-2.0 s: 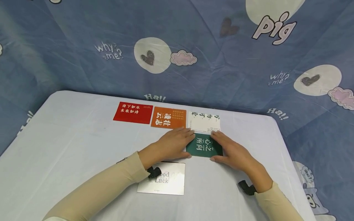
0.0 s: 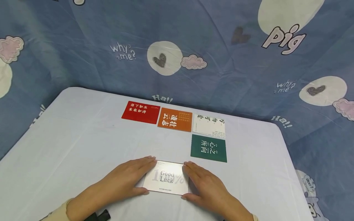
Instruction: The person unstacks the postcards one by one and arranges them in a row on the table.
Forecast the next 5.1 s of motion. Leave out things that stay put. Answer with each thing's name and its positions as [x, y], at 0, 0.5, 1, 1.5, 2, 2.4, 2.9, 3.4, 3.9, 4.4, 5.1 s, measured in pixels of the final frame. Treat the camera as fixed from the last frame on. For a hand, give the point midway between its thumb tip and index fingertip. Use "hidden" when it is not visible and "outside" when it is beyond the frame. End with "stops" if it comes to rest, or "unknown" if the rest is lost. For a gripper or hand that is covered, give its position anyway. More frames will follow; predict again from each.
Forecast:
white "Good Luck" postcard: [166, 177] [166, 177] [167, 169] [167, 160] [168, 147] [168, 141] stops
left hand: [148, 176] [148, 176] [147, 167] [149, 158] [151, 145] [151, 140] [153, 141] [152, 143] [151, 142] [146, 153] [147, 176]
right hand: [178, 181] [178, 180] [180, 171] [180, 163] [180, 149] [178, 145] [179, 145] [178, 146] [180, 147] [180, 161] [178, 180]

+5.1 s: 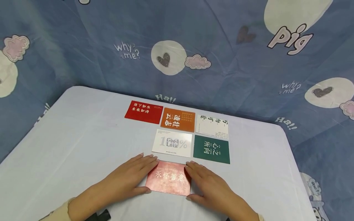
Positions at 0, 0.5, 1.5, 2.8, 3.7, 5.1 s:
red postcard reading 永怀善意: [169, 177] [169, 176] [168, 175] [147, 145] [131, 133] [134, 133]
left hand: [150, 176] [150, 174] [149, 174] [128, 144] [119, 132] [142, 153]
right hand: [180, 181] [179, 179] [179, 176] [159, 145] [141, 136] [156, 153]

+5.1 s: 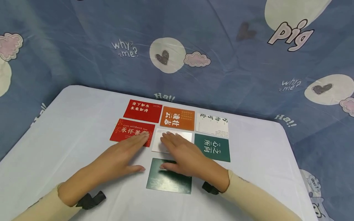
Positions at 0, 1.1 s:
left hand: [141, 152] [151, 176]
right hand: [156, 152] [176, 179]

